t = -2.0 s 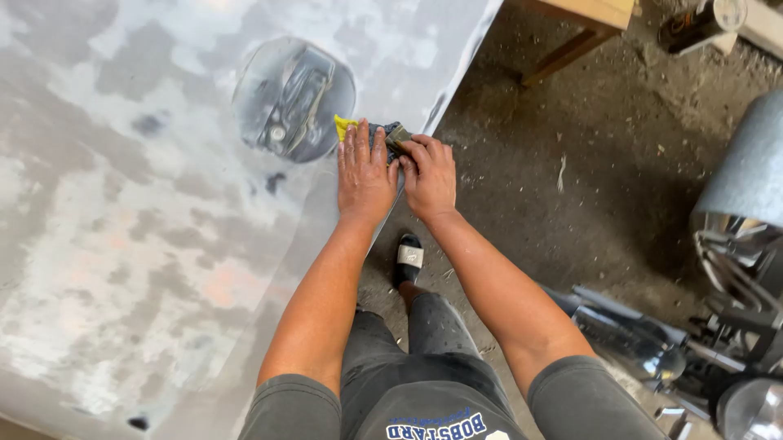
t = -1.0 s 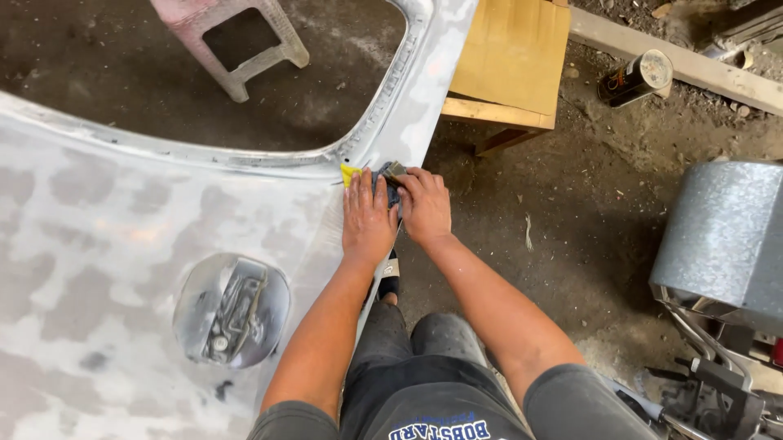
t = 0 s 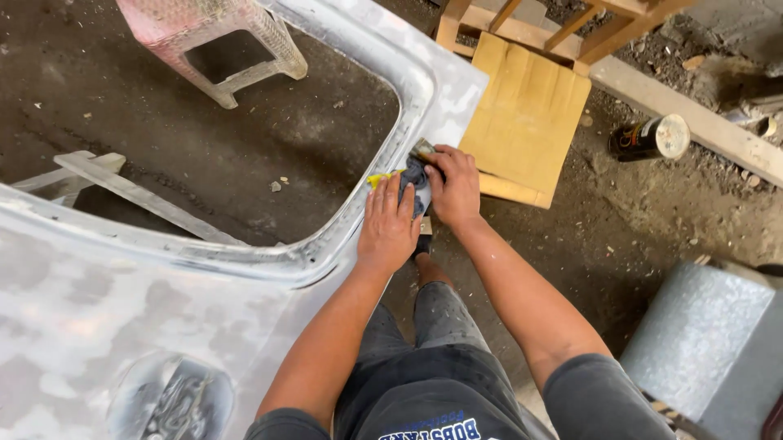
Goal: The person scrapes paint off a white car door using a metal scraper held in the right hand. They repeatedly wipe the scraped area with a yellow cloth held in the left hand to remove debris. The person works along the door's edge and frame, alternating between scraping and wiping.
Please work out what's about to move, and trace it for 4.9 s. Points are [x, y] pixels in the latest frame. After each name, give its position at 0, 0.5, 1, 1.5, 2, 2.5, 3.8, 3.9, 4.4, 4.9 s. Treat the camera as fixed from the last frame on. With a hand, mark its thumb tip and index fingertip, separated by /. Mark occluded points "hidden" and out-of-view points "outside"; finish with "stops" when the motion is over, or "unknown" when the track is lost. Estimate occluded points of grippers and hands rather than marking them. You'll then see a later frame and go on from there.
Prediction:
yellow and dark grey cloth: [399, 182] [405, 149] [311, 261] [302, 304] [302, 304] [302, 304] [302, 304] [302, 304] [302, 304] [307, 290]
small dark scraper block: [425, 153] [434, 90] [398, 159] [372, 234] [428, 199] [444, 153] [455, 75] [455, 72] [392, 56] [408, 59]
left hand: [420, 218]/[408, 184] [422, 197]/[409, 166] [332, 296]/[310, 276] [385, 317]/[367, 283] [404, 305]/[373, 262] [431, 250]/[403, 202] [447, 90]/[402, 45] [460, 109]/[421, 65] [381, 216]/[349, 194] [330, 291]/[291, 286]
right hand: [429, 169]/[430, 157] [442, 106]/[440, 93] [406, 176]/[400, 161] [385, 250]/[377, 237] [433, 213]/[434, 200] [447, 167]/[448, 154] [458, 84]/[459, 75] [459, 83]/[460, 74] [404, 62]/[398, 54] [420, 71]/[413, 61]

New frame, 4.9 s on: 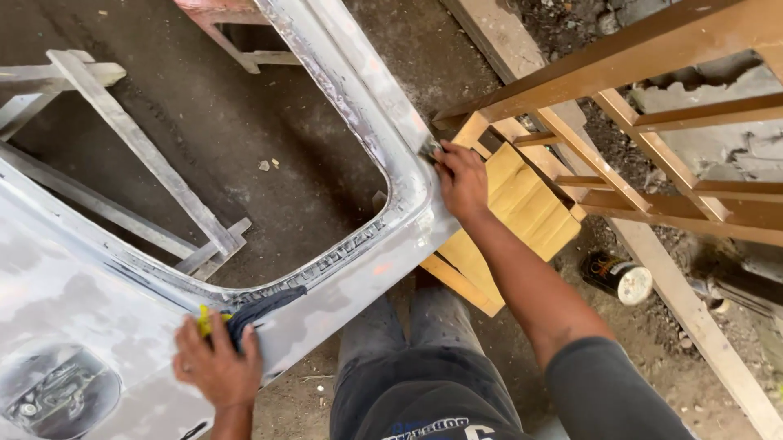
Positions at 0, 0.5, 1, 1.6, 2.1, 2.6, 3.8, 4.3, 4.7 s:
yellow and dark grey cloth: [228, 324] [323, 265] [399, 219] [398, 202] stops
small dark scraper block: [432, 150] [431, 185] [435, 187] [420, 150] [422, 155] [428, 158] [423, 150] [417, 139] [421, 152]
left hand: [252, 327]/[220, 305] [342, 274]/[341, 260] [426, 234]/[418, 207] [418, 202]/[406, 191] stops
right hand: [437, 166]/[435, 154] [441, 195]/[436, 185] [443, 196]/[438, 189] [429, 158]/[430, 156] [432, 162]/[428, 158] [435, 168]/[432, 160] [436, 164]/[430, 155] [433, 156]/[427, 147] [433, 163]/[428, 157]

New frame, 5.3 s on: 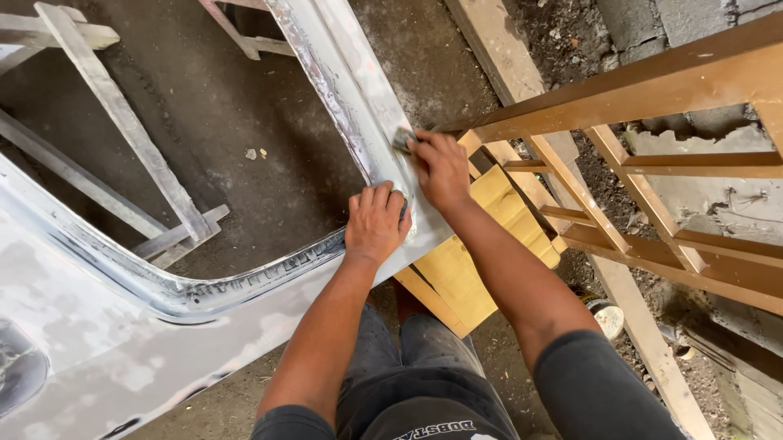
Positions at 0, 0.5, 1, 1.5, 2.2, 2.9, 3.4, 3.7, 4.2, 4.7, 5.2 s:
small dark scraper block: [405, 141] [411, 168] [419, 189] [436, 202] [415, 149] [430, 185] [428, 169] [438, 199] [432, 218] [442, 231] [439, 210]
right hand: [414, 156]/[409, 144] [420, 179]/[414, 168] [425, 198]/[424, 192] [445, 218]/[440, 205] [424, 164]/[421, 158] [439, 198]/[434, 188] [440, 186]/[432, 174] [445, 214]/[441, 203] [443, 234]/[435, 223] [451, 238]/[444, 228] [449, 226]/[445, 217]

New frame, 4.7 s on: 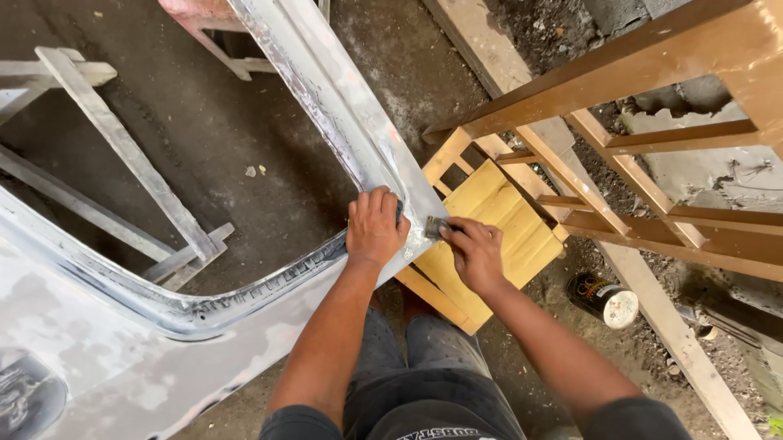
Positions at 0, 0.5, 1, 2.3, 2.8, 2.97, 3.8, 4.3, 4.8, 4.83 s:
small dark scraper block: [438, 227] [433, 207] [419, 184] [442, 217] [414, 199] [418, 207] [409, 142] [404, 132] [408, 143] [404, 134]
right hand: [447, 234]/[440, 224] [444, 222]/[439, 213] [428, 197]/[425, 189] [451, 230]/[443, 220] [423, 213]/[418, 202] [431, 216]/[422, 205] [419, 160]/[419, 148] [416, 148]/[414, 138] [414, 156]/[417, 154] [413, 154]/[414, 149]

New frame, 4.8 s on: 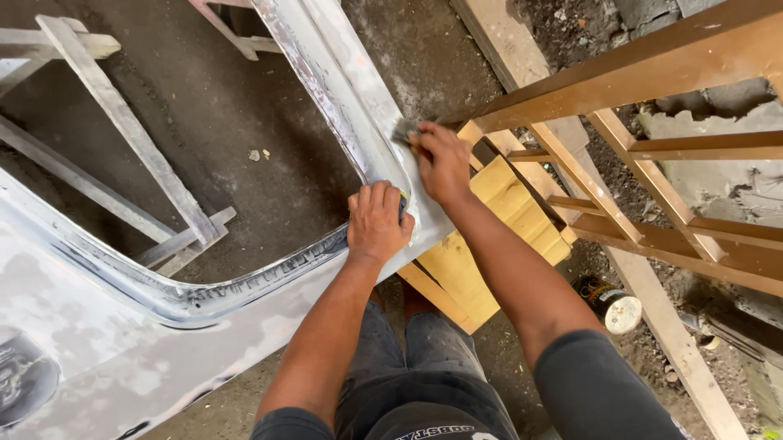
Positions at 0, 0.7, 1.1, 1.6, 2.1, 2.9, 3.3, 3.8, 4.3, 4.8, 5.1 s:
yellow and dark grey cloth: [390, 204] [413, 200] [410, 137] [391, 207] [387, 222] [387, 222] [387, 222] [387, 222] [386, 211] [385, 199] [384, 193]
small dark scraper block: [407, 132] [473, 211] [473, 212] [473, 211] [473, 215] [473, 217] [472, 219] [475, 228] [454, 217] [452, 215] [443, 209]
left hand: [403, 213]/[396, 197] [437, 199]/[444, 190] [409, 151]/[413, 136] [394, 221]/[387, 204] [435, 223]/[419, 158] [438, 230]/[429, 169] [423, 274]/[452, 232] [415, 268]/[426, 223] [419, 254]/[427, 217] [434, 210]/[429, 167] [402, 213]/[394, 184]
right hand: [417, 152]/[418, 147] [472, 214]/[471, 214] [473, 216]/[470, 214] [474, 215]/[472, 215] [473, 220]/[472, 215] [473, 223]/[472, 217] [472, 223]/[471, 219] [473, 232]/[474, 231] [455, 231]/[457, 222] [455, 227]/[456, 217] [451, 225]/[450, 213]

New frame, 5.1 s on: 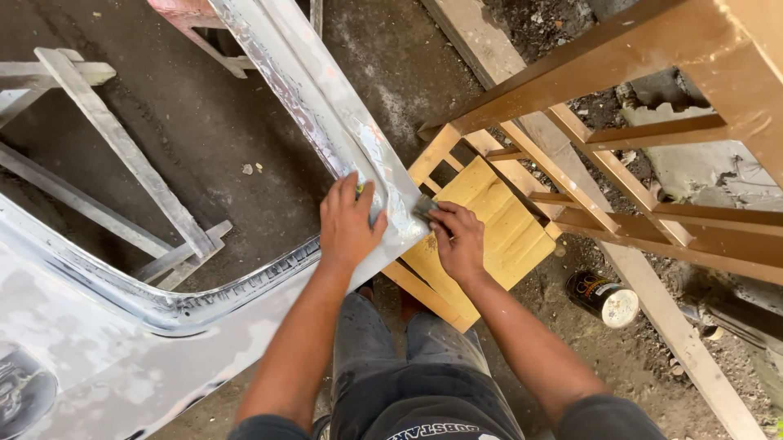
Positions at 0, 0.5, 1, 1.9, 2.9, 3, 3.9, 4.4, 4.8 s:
yellow and dark grey cloth: [357, 194] [349, 194] [343, 194] [342, 193] [342, 195] stops
small dark scraper block: [426, 210] [397, 187] [381, 155] [377, 144] [401, 162] [392, 151] [402, 190] [400, 206] [384, 182]
left hand: [385, 215]/[375, 187] [370, 208]/[362, 182] stops
right hand: [434, 226]/[432, 214] [405, 197]/[406, 194] [394, 168]/[392, 164] [390, 158]/[383, 151] [403, 176]/[402, 167] [398, 169]/[397, 159] [405, 204]/[404, 192] [408, 218]/[402, 209] [396, 197]/[389, 186]

